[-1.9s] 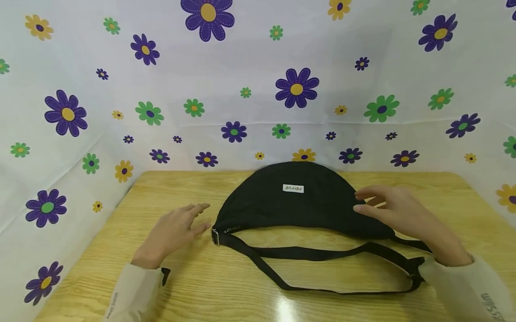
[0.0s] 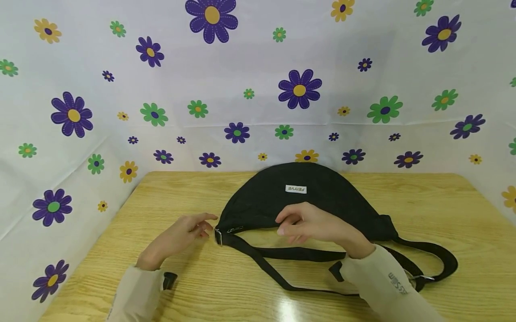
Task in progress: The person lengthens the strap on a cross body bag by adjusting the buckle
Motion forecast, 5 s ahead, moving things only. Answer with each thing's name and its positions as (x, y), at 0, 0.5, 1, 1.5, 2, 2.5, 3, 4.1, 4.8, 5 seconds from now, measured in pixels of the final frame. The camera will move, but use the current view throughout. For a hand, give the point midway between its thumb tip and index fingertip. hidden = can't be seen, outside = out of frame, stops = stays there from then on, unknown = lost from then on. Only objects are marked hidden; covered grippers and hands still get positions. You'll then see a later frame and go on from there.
left hand: (214, 221) (216, 221) (217, 225) (221, 227) (225, 222) (229, 221) (231, 222) (229, 223) (234, 218) (235, 220)
right hand: (278, 225) (269, 232) (260, 240) (258, 245) (258, 246) (264, 236) (267, 231) (276, 232) (248, 224) (247, 221)

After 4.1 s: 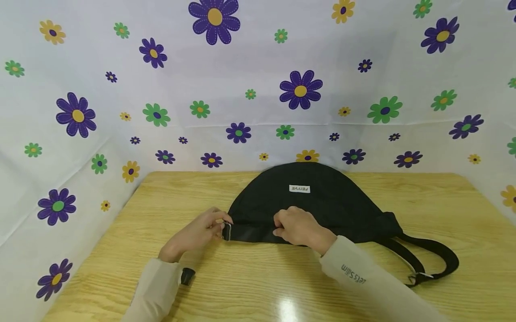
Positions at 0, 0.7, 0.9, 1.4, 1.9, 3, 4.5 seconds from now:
left hand: (231, 222) (236, 217) (237, 219) (237, 217) (239, 216) (243, 217) (246, 216)
right hand: (278, 230) (250, 223) (249, 220) (249, 219) (248, 218) (252, 225) (258, 226)

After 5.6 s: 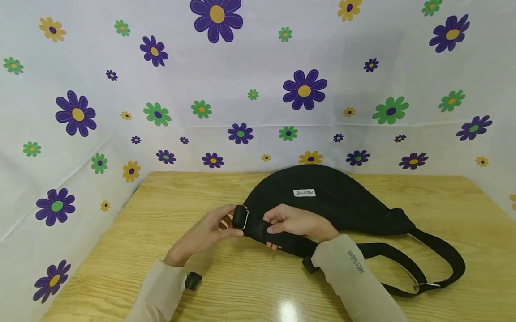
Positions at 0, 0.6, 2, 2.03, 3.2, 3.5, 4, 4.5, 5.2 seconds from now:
right hand: (268, 231) (252, 225) (262, 226) (264, 227) (254, 214) (248, 218) (245, 219) (243, 223) (249, 225)

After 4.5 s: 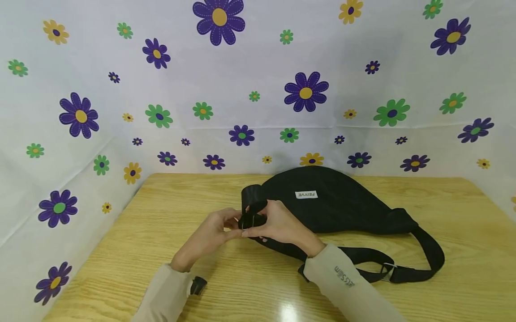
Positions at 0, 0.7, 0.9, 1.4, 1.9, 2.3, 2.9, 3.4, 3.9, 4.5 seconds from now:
right hand: (245, 225) (250, 227) (256, 222) (271, 218) (279, 218) (285, 220) (294, 220) (301, 220) (307, 219) (316, 217)

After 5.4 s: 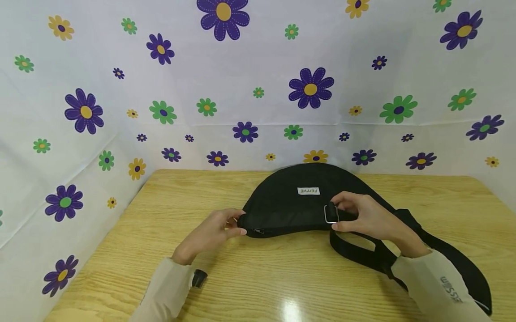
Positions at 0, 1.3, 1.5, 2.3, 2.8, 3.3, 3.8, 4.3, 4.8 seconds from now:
left hand: (248, 222) (296, 205) (309, 206) (328, 215) (327, 215) (324, 214) (329, 213) stops
right hand: (330, 214) (334, 213) (333, 212) (332, 213) (336, 215) (341, 215) (343, 215) (340, 218) (334, 217)

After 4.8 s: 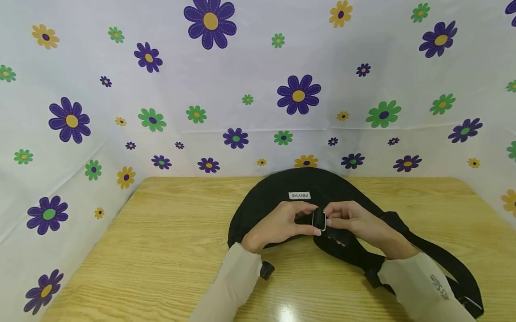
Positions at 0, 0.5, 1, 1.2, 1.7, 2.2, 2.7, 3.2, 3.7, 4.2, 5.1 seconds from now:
left hand: (321, 218) (313, 209) (314, 210) (317, 212) (321, 217) (317, 213) (310, 203) (308, 202) (310, 207) (321, 219) (311, 206)
right hand: (324, 221) (330, 227) (333, 227) (332, 227) (327, 223) (327, 222) (332, 225) (331, 221) (334, 218) (328, 219) (333, 223)

